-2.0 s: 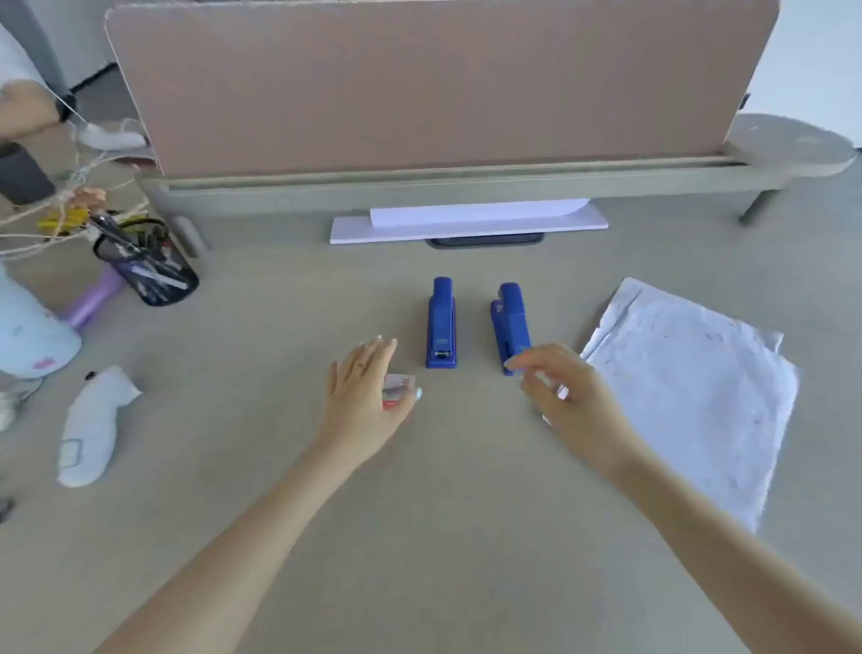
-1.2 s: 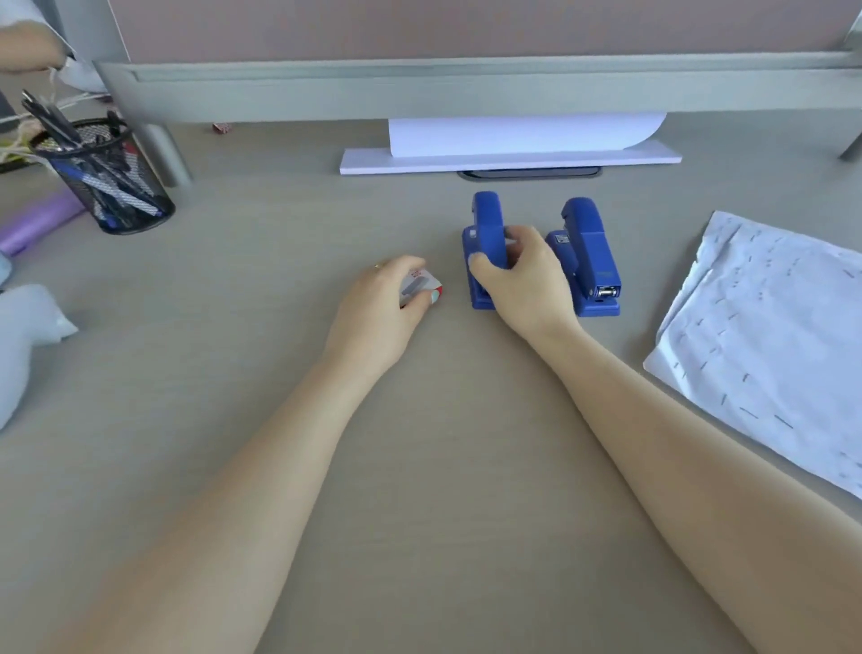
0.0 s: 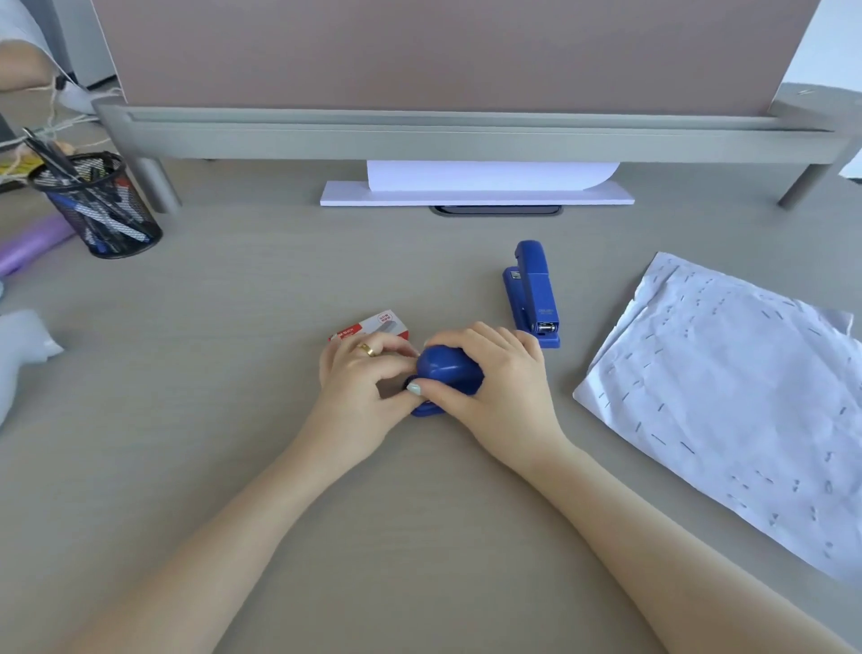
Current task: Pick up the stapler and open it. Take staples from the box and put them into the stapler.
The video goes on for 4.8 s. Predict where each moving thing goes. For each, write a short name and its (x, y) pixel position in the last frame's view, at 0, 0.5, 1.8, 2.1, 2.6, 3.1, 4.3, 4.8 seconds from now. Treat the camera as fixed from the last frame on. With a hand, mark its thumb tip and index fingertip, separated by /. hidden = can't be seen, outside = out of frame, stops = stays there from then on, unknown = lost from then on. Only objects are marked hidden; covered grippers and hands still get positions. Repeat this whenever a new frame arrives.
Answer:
blue stapler: (455, 378) (506, 372) (460, 311) (484, 309) stops
red and white staple box: (373, 329) (373, 329) (377, 313) (371, 293) (373, 282) (374, 275) (335, 318) (404, 130)
left hand: (425, 378)/(432, 371) (434, 376)/(434, 365) (417, 336)/(391, 285) (390, 304)/(381, 274) (390, 302)/(387, 257) (388, 295)/(389, 253) (370, 329)/(349, 285) (454, 163)/(433, 104)
right hand: (408, 375)/(422, 352) (630, 265)/(592, 280) (463, 318)/(467, 310) (417, 280)/(413, 275) (395, 273)/(378, 268) (398, 289)/(381, 260) (405, 291)/(367, 295) (445, 121)/(440, 96)

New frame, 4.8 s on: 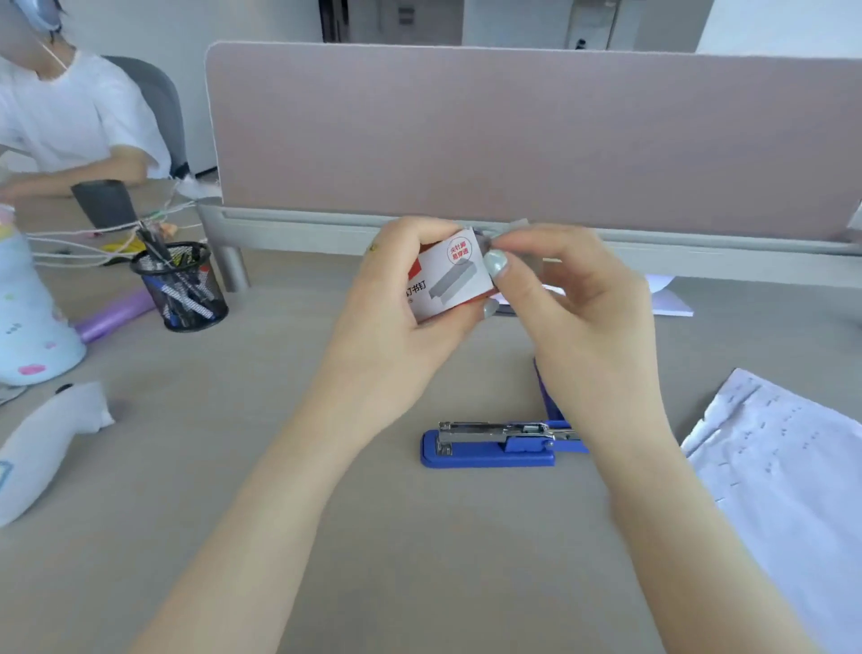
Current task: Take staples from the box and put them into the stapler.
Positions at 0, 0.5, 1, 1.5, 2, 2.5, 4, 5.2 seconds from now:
blue stapler: (519, 445) (519, 445) (519, 445) (519, 445) (519, 445) (519, 445) (519, 445) (497, 445)
red and white staple box: (447, 275) (477, 307) (467, 318) (470, 322) (474, 325) (456, 333) (396, 398) (376, 408)
strip of staples: hidden hidden hidden (506, 290) (536, 282) (514, 335) (511, 383) (469, 428)
left hand: (497, 298)/(479, 249) (527, 337)/(506, 296) (504, 347)/(494, 306) (508, 354)/(499, 309) (514, 343)/(513, 301) (486, 346)/(477, 321) (415, 400)/(413, 384) (442, 435)/(446, 432)
right hand: (490, 262)/(486, 244) (534, 290)/(510, 290) (519, 310)/(489, 298) (497, 317)/(511, 309) (540, 273)/(555, 285) (500, 317)/(500, 318) (508, 375)/(470, 362) (478, 423)/(460, 420)

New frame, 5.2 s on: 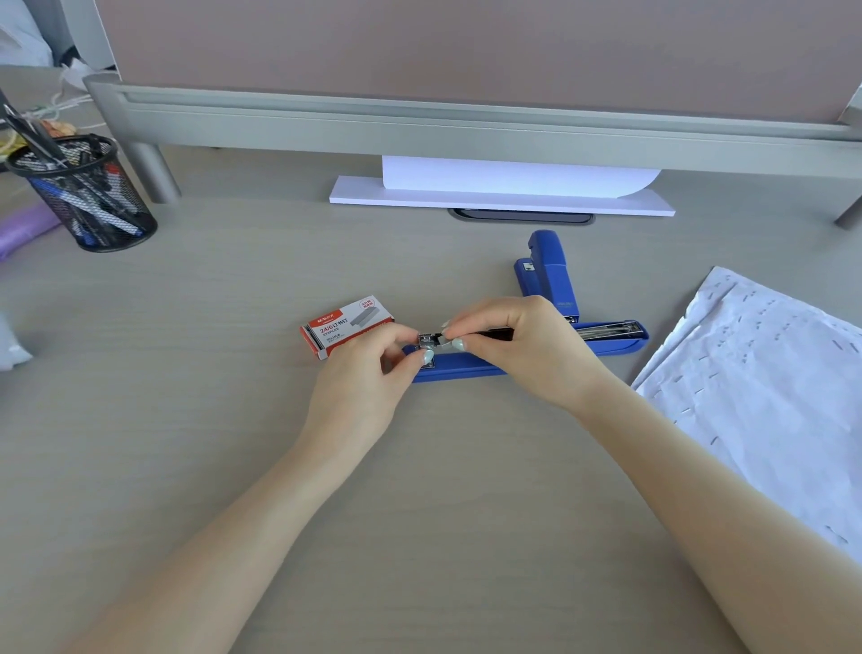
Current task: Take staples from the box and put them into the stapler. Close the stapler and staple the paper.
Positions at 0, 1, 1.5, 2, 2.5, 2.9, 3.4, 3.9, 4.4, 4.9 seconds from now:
blue stapler: (485, 353) (475, 357) (483, 356) (506, 361) (493, 360) (469, 360) (477, 385) (554, 442) (544, 423) (482, 396)
white paper sheet with staples: (761, 391) (761, 391) (761, 391) (761, 391) (761, 391) (761, 391) (807, 421) (805, 464) (768, 483) (755, 492)
left hand: (422, 350)/(426, 346) (423, 349)/(428, 347) (422, 351)/(426, 348) (423, 354)/(428, 358) (428, 362)/(430, 367) (429, 365)/(421, 372) (434, 391)/(409, 402) (546, 482)/(592, 355) (571, 459)/(506, 403) (501, 407)/(456, 389)
right hand: (460, 334)/(441, 333) (455, 335)/(437, 331) (474, 345)/(445, 309) (624, 345)/(635, 326) (483, 315)/(467, 282) (445, 352)/(431, 316) (629, 436)/(649, 367) (699, 424)/(691, 454) (614, 409)/(611, 381) (623, 304)/(634, 335)

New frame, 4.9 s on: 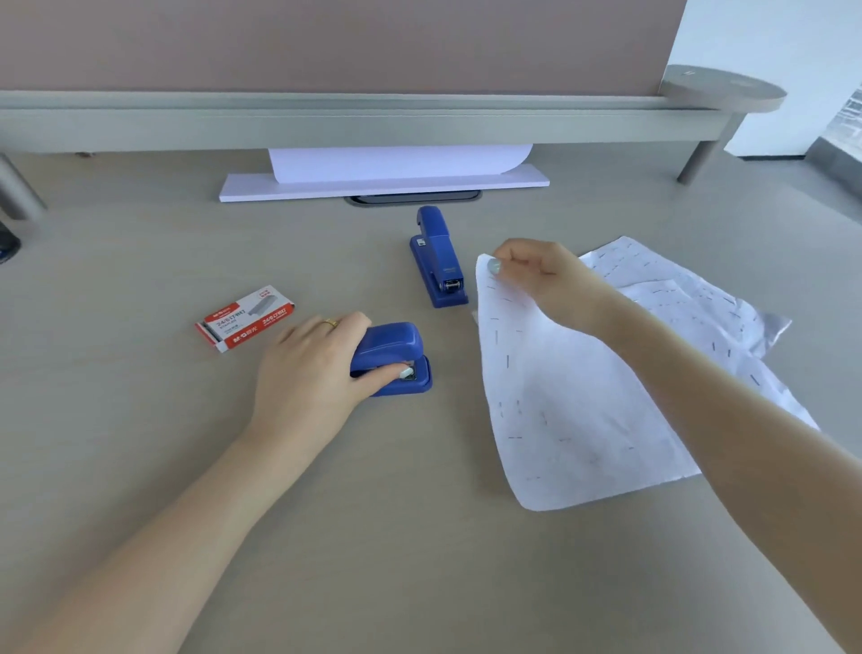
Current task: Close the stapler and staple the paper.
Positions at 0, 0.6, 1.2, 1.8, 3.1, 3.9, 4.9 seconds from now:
blue stapler: (374, 357) (368, 359) (370, 349) (375, 356) (353, 360) (320, 352) (320, 352)
white paper sheet with staples: (606, 398) (521, 432) (503, 417) (512, 418) (511, 416) (536, 379) (623, 347)
left hand: (398, 367)/(354, 358) (361, 308)/(353, 333) (364, 309)/(353, 311) (337, 297)/(353, 278) (389, 367)/(354, 345) (396, 394)/(391, 341) (533, 340)/(530, 280)
right hand: (491, 261)/(501, 286) (405, 310)/(404, 322) (384, 278)/(371, 264) (404, 302)/(376, 308) (454, 308)/(422, 298) (472, 484)/(454, 488) (629, 365)/(635, 387)

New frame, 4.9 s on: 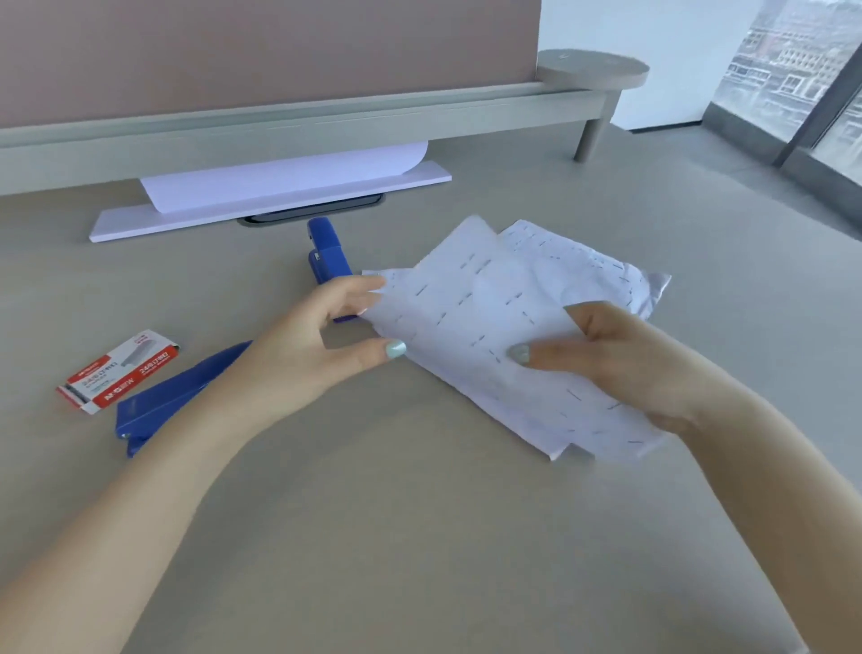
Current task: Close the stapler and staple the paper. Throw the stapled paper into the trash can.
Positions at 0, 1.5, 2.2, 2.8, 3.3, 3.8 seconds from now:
white paper sheet with staples: (505, 337) (570, 234) outside outside outside outside
left hand: (408, 348)/(406, 285) (483, 178)/(464, 203) outside outside outside outside
right hand: (511, 354)/(519, 376) (693, 271)/(676, 235) outside outside outside outside

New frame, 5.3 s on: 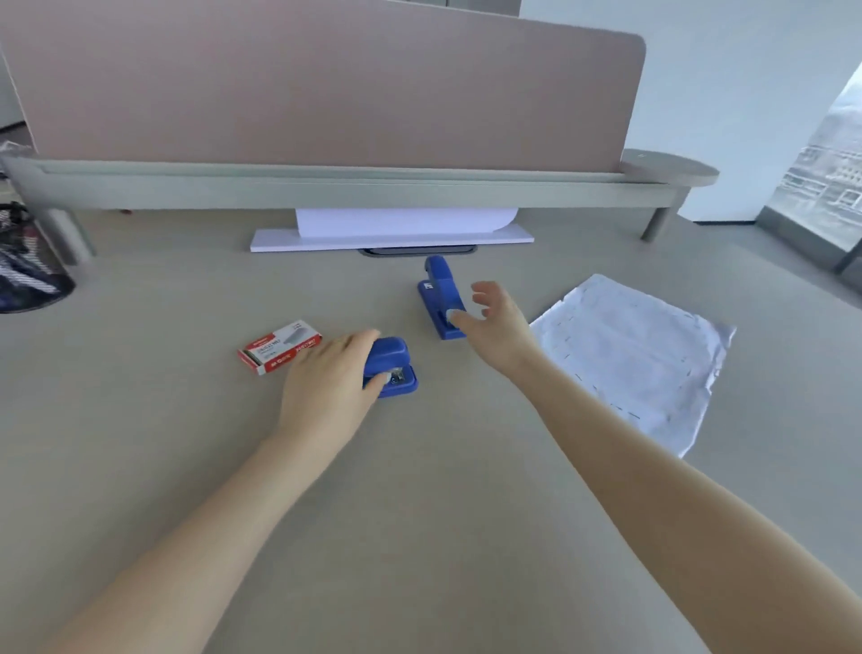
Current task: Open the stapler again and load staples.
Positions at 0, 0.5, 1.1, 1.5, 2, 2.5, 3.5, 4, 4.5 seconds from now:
blue stapler: (377, 367) (388, 322) (383, 313) stops
blue stapler: (442, 297) (454, 302) (444, 383) (418, 398) (421, 393) (454, 398) (444, 383) stops
red and white staple box: (280, 347) (280, 347) (280, 347) (280, 347) (280, 347) (280, 347) (287, 343) (370, 369) (379, 392)
left hand: (384, 370)/(376, 339) (394, 318)/(388, 297) (380, 358)/(383, 351) (391, 405)/(391, 390) (395, 403)/(405, 393) (393, 402)/(402, 397) (289, 354)/(270, 333) (366, 389)/(377, 339) (379, 390)/(344, 324)
right hand: (453, 307)/(472, 280) (470, 312)/(470, 305) (468, 396)/(451, 377) (412, 408)/(412, 380) (410, 352)/(415, 342) (554, 302)/(525, 310) (567, 352)/(539, 315) (411, 364)/(390, 352) (400, 385)/(374, 385)

